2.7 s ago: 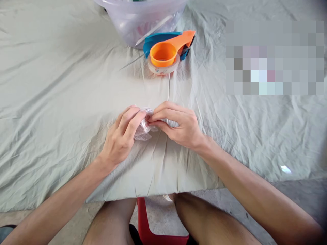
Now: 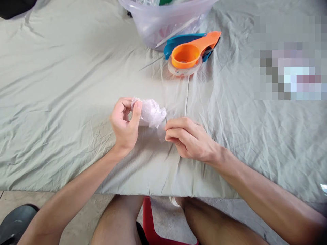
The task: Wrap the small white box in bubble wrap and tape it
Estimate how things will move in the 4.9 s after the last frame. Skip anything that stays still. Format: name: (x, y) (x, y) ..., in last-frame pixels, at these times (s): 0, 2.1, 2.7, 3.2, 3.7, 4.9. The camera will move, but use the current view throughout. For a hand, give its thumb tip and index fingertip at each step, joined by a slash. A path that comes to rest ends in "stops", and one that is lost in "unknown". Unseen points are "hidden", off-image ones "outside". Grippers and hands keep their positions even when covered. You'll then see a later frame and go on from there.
bubble wrap sheet: (150, 113) (149, 117) (151, 122) stops
strip of clear tape: (162, 132) (172, 120) outside (325, 218) (298, 197) (297, 197)
left hand: (144, 101)/(138, 112) (150, 108)/(149, 112) (151, 113)/(147, 111) (152, 113)/(150, 111) (154, 115)/(149, 111) (152, 112)/(150, 111)
right hand: (171, 130)/(165, 140) (193, 121)/(183, 117) outside/(323, 219) (314, 218)/(318, 189) (295, 199)/(305, 179) (297, 193)/(274, 180)

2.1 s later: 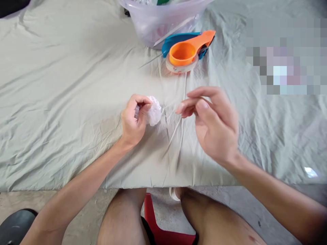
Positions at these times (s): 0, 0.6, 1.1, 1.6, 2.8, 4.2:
bubble wrap sheet: (152, 111) (153, 116) (154, 116) (153, 115) (154, 116) (169, 120)
strip of clear tape: (175, 111) (314, 208) (312, 196) (289, 180) (288, 180) (283, 171)
left hand: (153, 102)/(151, 106) (153, 107)/(149, 106) (154, 107)/(151, 106) (155, 109)/(151, 106) (154, 106)/(152, 106) (159, 131)/(159, 138)
right hand: (194, 112)/(185, 109) (316, 235)/(308, 189) (302, 197)/(306, 171) (286, 182)/(294, 163) (287, 177)/(267, 166) (191, 116)/(196, 124)

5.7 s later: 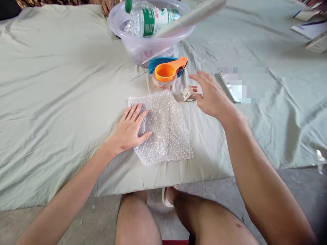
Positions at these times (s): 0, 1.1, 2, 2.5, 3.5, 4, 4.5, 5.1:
small white box with red logo: (190, 93) (199, 86) (199, 86) (199, 86) (194, 84) (196, 79) (175, 92) (170, 100)
left hand: (150, 132)/(147, 111) (153, 138)/(151, 109) (155, 143)/(150, 113) (147, 111)/(149, 107) (146, 114)/(146, 103) stops
right hand: (190, 94)/(183, 77) (150, 114)/(143, 108) (160, 103)/(157, 95) (158, 103)/(156, 99) (185, 87)/(180, 80) (184, 84)/(201, 67) (187, 75)/(169, 87) (167, 96)/(167, 94)

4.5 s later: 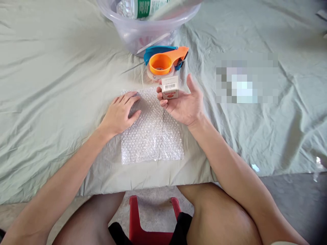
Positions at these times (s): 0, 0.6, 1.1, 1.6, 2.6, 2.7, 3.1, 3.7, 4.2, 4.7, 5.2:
small white box with red logo: (170, 88) (163, 98) (154, 112) (149, 117) stops
left hand: (139, 111)/(140, 99) (139, 110)/(141, 99) (137, 110)/(141, 99) (129, 105)/(140, 98) (126, 100)/(137, 100) (126, 100)/(137, 100) (126, 100)/(137, 100) (126, 100)/(137, 101) (127, 100)/(132, 95) (129, 126)/(124, 110) (130, 117)/(119, 106)
right hand: (183, 69)/(164, 82) (158, 94)/(161, 90) (147, 123)/(147, 100) (143, 128)/(137, 103) (143, 128)/(136, 105) (143, 129)/(136, 103) (143, 133)/(136, 100) (152, 125)/(145, 110) (157, 112)/(148, 106) (164, 121)/(165, 111) (165, 114)/(174, 104)

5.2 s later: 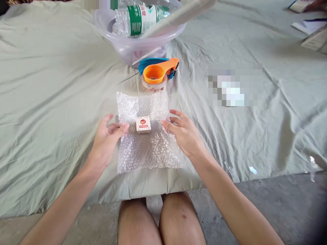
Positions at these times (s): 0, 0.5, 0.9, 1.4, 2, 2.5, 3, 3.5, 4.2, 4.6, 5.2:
bubble wrap sheet: (147, 136) (146, 136) (146, 135) (141, 134) (145, 134) (145, 133) (145, 134) (147, 139) (145, 144) stops
small white box with red logo: (143, 124) (143, 124) (143, 124) (141, 125) (144, 125) (144, 125) (145, 125) (145, 127) (145, 131) stops
left hand: (127, 125)/(116, 114) (127, 123)/(123, 108) (128, 124)/(127, 116) (132, 123)/(131, 115) (138, 124)/(143, 122) (141, 121)/(130, 113) (143, 121)/(142, 116) (144, 124)/(141, 105) (137, 126)/(145, 125) (136, 132)/(148, 121) (135, 133)/(147, 132)
right hand: (160, 120)/(168, 111) (158, 119)/(160, 113) (152, 120)/(156, 115) (145, 124)/(140, 129) (151, 117)/(147, 111) (146, 118)/(151, 117) (145, 118)/(146, 118) (146, 121)/(145, 114) (151, 125)/(144, 122) (154, 127)/(145, 118) (153, 132)/(141, 131)

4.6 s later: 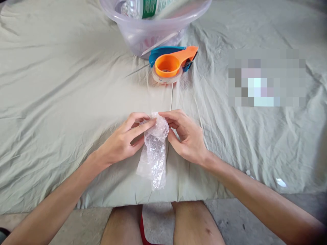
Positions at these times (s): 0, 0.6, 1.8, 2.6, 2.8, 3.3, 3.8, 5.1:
bubble wrap sheet: (155, 146) (155, 148) (158, 142) (157, 121) (157, 122) (156, 126) (160, 127) (156, 137)
small white box with red logo: (156, 129) (156, 131) hidden hidden hidden hidden hidden (156, 137)
left hand: (144, 133)/(160, 121) (143, 134)/(157, 134) (147, 138)/(154, 134) (151, 129)/(149, 129) (152, 128)/(148, 109) (149, 126)/(156, 119) (150, 131)/(162, 113) (156, 144)/(154, 142)
right hand: (167, 128)/(157, 117) (164, 134)/(151, 132) (162, 134)/(152, 128) (157, 125)/(165, 132) (157, 124)/(164, 123) (159, 122)/(158, 124) (153, 140)/(156, 122) (158, 148)/(160, 142)

